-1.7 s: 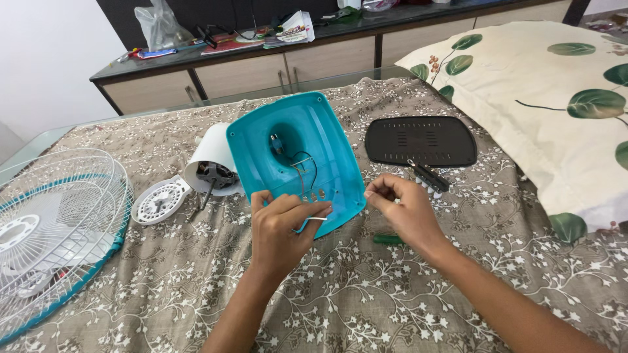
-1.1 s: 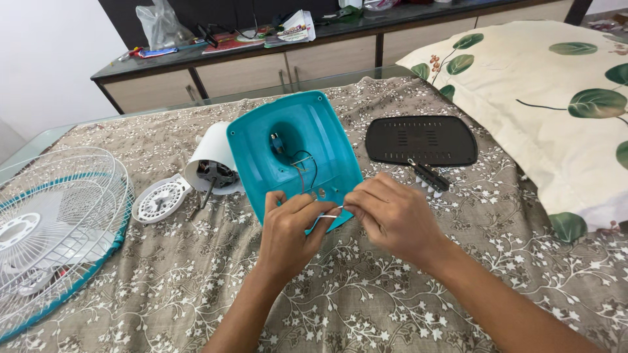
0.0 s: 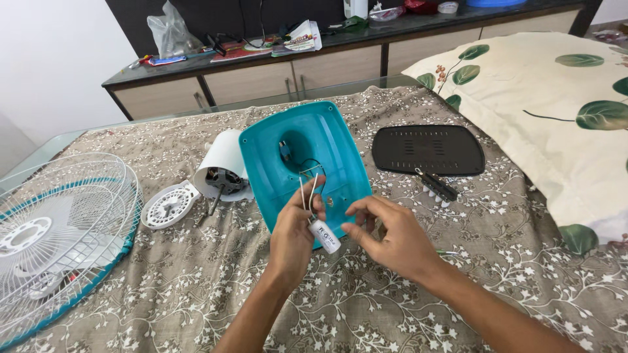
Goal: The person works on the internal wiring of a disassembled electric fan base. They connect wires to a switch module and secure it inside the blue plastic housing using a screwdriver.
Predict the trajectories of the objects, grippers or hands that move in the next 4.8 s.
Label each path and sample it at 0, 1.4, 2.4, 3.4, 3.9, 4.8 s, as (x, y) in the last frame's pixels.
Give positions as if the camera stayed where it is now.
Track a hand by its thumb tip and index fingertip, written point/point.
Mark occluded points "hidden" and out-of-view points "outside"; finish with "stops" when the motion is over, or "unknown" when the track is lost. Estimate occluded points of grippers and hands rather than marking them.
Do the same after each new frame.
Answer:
teal plastic fan base: (305, 172) (305, 172) (284, 181) (281, 178) (286, 173) (284, 173)
small white capacitor with wires: (325, 236) (403, 197) stops
left hand: (309, 213)/(323, 177) (291, 195)/(292, 186) (252, 207)/(265, 174) (250, 208)/(259, 169) (288, 192)/(284, 175) (286, 192)/(282, 180)
right hand: (343, 230)/(349, 215) (396, 198)/(407, 191) (314, 204)/(306, 186) (303, 185)/(291, 170) (295, 186)/(292, 177) (296, 190)/(296, 181)

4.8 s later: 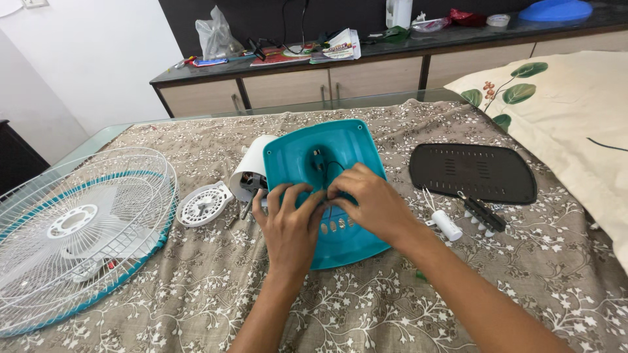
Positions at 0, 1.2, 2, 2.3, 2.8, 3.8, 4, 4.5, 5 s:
teal plastic fan base: (327, 188) (322, 189) (332, 191) (329, 191) (331, 194) (337, 193) (336, 193) (339, 191) (341, 191)
black switch module with white buttons: (483, 215) (483, 215) (483, 215) (483, 215) (483, 215) (483, 215) (483, 215) (484, 209) (441, 195)
left hand: (325, 206)/(322, 194) (313, 198)/(310, 187) (324, 211)/(331, 202) (323, 208)/(326, 199) (303, 212)/(306, 176) (319, 209)/(302, 193) (320, 212)/(305, 197) (320, 209)/(299, 191) (368, 236)/(349, 206)
right hand: (335, 204)/(335, 195) (329, 208)/(330, 199) (341, 170)/(338, 162) (340, 180)/(339, 173) (353, 192)/(344, 182) (448, 205)/(441, 187) (470, 203)/(463, 184) (478, 222)/(486, 188) (436, 213)/(457, 160)

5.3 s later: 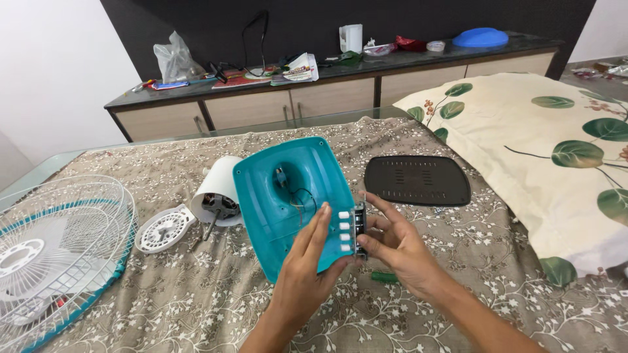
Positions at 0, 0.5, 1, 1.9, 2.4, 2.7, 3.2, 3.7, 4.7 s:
black switch module with white buttons: (356, 231) (358, 233) (346, 241) (352, 240) (341, 238) (322, 253) (304, 250) (306, 239) (315, 242)
left hand: (350, 261)/(325, 209) (346, 263)/(344, 222) (339, 258)/(335, 220) (343, 260)/(333, 227) (329, 247)/(318, 223) (255, 214)/(224, 203) (271, 221)/(275, 220) (297, 250)/(281, 220) (286, 230)/(266, 213)
right hand: (361, 240)/(361, 196) (361, 238)/(374, 210) (350, 258)/(363, 202) (355, 259)/(354, 224) (364, 244)/(360, 227) (352, 255)/(345, 238) (333, 251)/(330, 237) (332, 239)/(332, 227) (345, 243)/(340, 232)

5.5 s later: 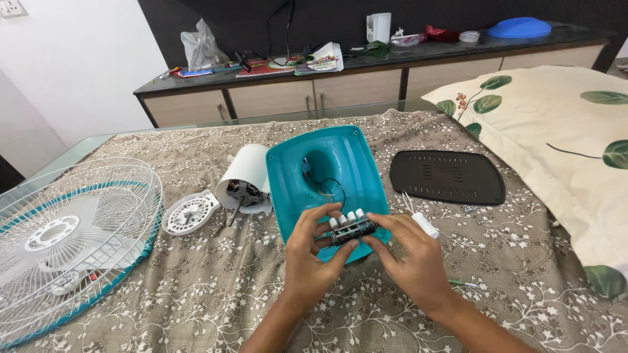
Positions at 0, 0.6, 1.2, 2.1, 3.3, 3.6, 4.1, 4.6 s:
black switch module with white buttons: (351, 228) (343, 241) (339, 233) (338, 233) (338, 226) (338, 228) (337, 233) (337, 233)
left hand: (357, 243)/(339, 205) (294, 208)/(253, 190) (332, 241)/(295, 202) (328, 230)/(295, 206) (331, 237)/(291, 201) (331, 240)/(288, 200) (305, 218)/(296, 206) (307, 218)/(297, 206)
right hand: (365, 242)/(369, 213) (365, 244)/(360, 227) (356, 237)/(353, 223) (363, 238)/(360, 227) (357, 251)/(349, 229) (355, 243)/(349, 223) (349, 244)/(348, 222) (350, 244)/(349, 224)

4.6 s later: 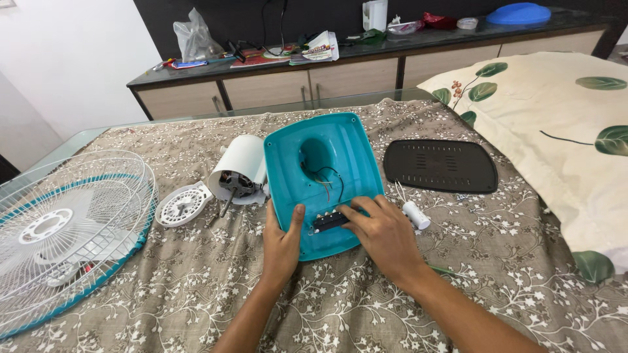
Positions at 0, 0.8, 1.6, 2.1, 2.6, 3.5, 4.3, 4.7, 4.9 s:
black switch module with white buttons: (331, 220) (330, 222) (335, 218) (334, 221) (332, 219) (335, 214) (339, 213) stops
left hand: (301, 205)/(292, 194) (307, 212)/(291, 197) (307, 212)/(295, 199) (307, 211)/(295, 197) (306, 210)/(299, 199) (326, 227)/(300, 194) (327, 225)/(300, 193) (316, 232)/(303, 200) (317, 230)/(305, 202)
right hand: (344, 230)/(343, 210) (345, 231)/(340, 209) (349, 226)/(346, 205) (347, 230)/(344, 209) (345, 229)/(341, 208) (347, 226)/(342, 205) (364, 220)/(361, 198) stops

